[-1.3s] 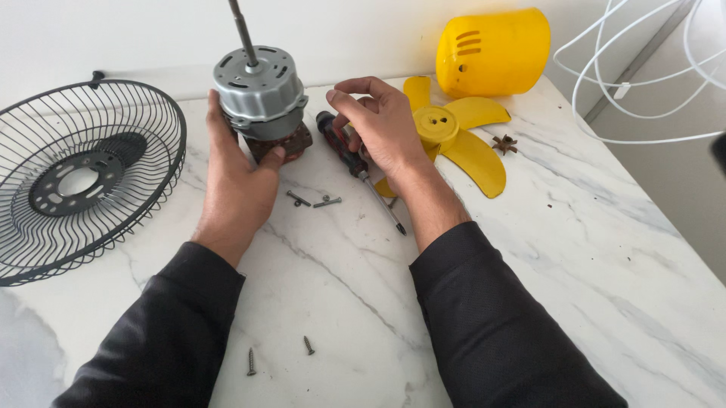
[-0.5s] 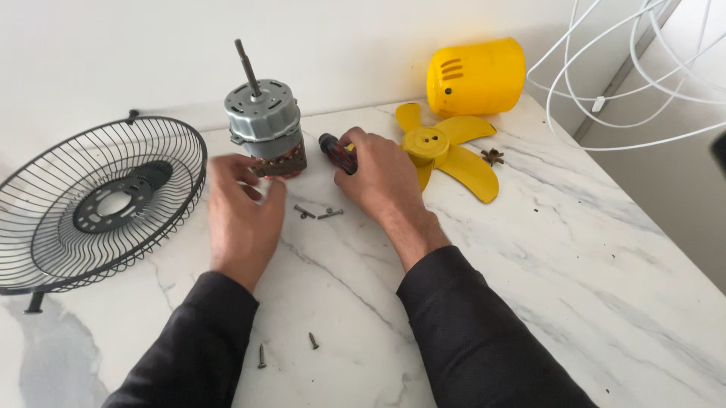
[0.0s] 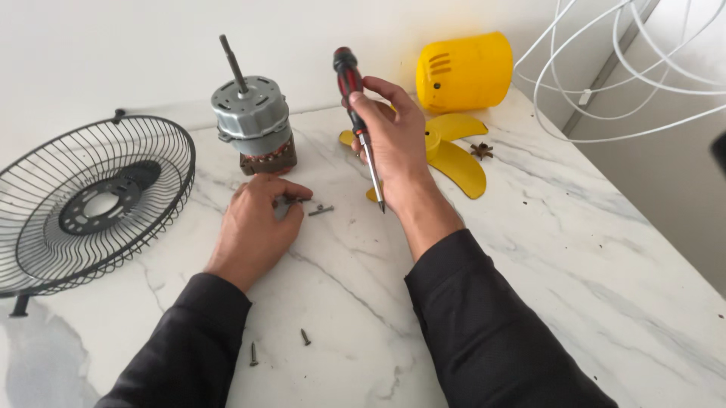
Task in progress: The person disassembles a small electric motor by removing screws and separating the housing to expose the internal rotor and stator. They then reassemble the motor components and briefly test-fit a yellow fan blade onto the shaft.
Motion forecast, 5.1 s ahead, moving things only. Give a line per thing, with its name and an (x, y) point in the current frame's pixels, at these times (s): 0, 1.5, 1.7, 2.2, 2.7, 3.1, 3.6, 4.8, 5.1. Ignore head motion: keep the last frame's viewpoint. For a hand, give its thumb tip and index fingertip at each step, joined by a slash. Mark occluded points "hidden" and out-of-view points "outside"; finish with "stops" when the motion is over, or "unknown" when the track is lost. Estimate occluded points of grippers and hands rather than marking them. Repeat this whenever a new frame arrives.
silver front motor housing: (250, 109) (259, 107) (254, 109) (215, 109) (177, 94) (161, 118) (192, 152) (190, 159) (175, 157)
silver rear motor housing: (260, 138) (271, 136) (265, 136) (246, 118) (226, 106) (213, 132) (246, 169) (244, 214) (247, 227)
rotor with steel shaft: (238, 75) (248, 76) (238, 76) (179, 81) (150, 92) (180, 124) (219, 165) (235, 201) (234, 200)
red and black screwdriver: (360, 125) (380, 125) (379, 123) (379, 124) (373, 128) (342, 169) (359, 178) stops
gray metal bolt: (292, 199) (308, 207) (308, 207) (308, 207) (308, 207) (308, 207) hidden hidden hidden
left hand: (298, 208)/(304, 195) (303, 143)/(193, 76) (293, 139)/(227, 93) (244, 125)/(190, 110) (185, 99)/(192, 99) (169, 127)/(196, 119) (227, 181)/(190, 145) (169, 163)/(191, 144) (155, 164)/(178, 143)
right hand: (353, 97)/(360, 84) (389, 93)/(370, 95) (386, 97)/(373, 94) (386, 95)/(373, 94) (370, 98)/(366, 97) (323, 167)/(339, 151) (239, 184)/(260, 137) (215, 253)/(244, 183) (222, 223)/(251, 189)

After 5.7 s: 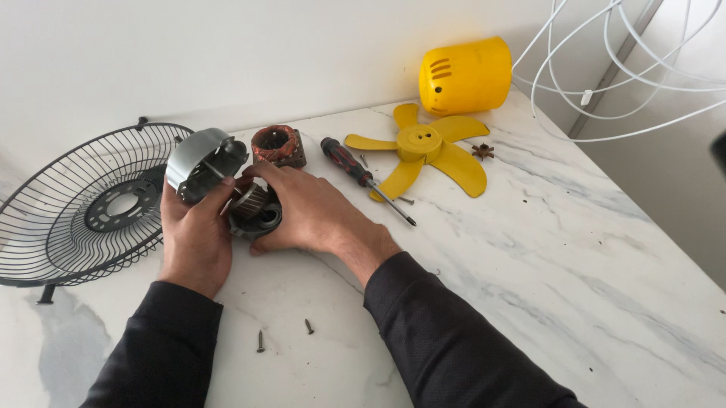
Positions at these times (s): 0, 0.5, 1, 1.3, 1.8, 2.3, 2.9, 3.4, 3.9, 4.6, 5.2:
silver front motor housing: (205, 164) (199, 161) (146, 132) (140, 128) (148, 129) (123, 123) (115, 128) (122, 135) (135, 135) stops
rotor with steel shaft: (247, 199) (247, 194) (207, 160) (206, 157) (210, 160) (195, 153) (189, 158) (194, 163) (204, 164) stops
copper-wound stator: (278, 147) (278, 147) (278, 147) (275, 150) (279, 146) (258, 160) (250, 186) (261, 189) (267, 184) stops
left hand: (230, 182)/(205, 151) (227, 172)/(199, 149) (182, 142)/(138, 119) (181, 135)/(136, 114) (183, 139)/(144, 119) (164, 134)/(119, 118) (158, 137)/(110, 119) (164, 143)/(114, 126) (175, 144)/(131, 123) stops
right hand: (257, 256)/(250, 174) (258, 250)/(252, 165) (241, 207)/(267, 143) (269, 167)/(286, 100) (257, 171)/(303, 113) (237, 188)/(287, 120) (224, 223)/(274, 158) (248, 230)/(272, 148) (259, 214)/(271, 139) (256, 238)/(273, 144) (258, 236)/(272, 151)

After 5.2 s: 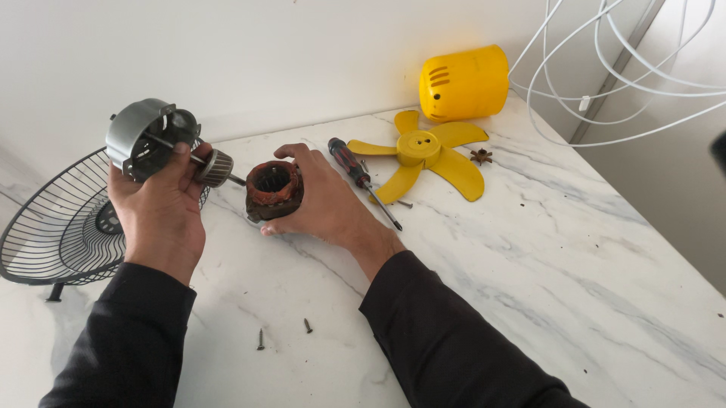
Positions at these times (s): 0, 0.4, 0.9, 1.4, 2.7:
silver front motor housing: (151, 139) (148, 121) (201, 124) (231, 120) (248, 148)
rotor with steel shaft: (214, 168) (214, 154) (247, 163) (264, 166) (265, 167)
left hand: (187, 148)/(143, 132) (187, 133)/(139, 111) (229, 136)/(201, 111) (250, 135)/(231, 110) (249, 150)/(250, 136)
right hand: (263, 236)/(278, 154) (266, 233)/(279, 148) (264, 231)/(276, 146) (259, 231)/(282, 144) (258, 191)/(285, 128)

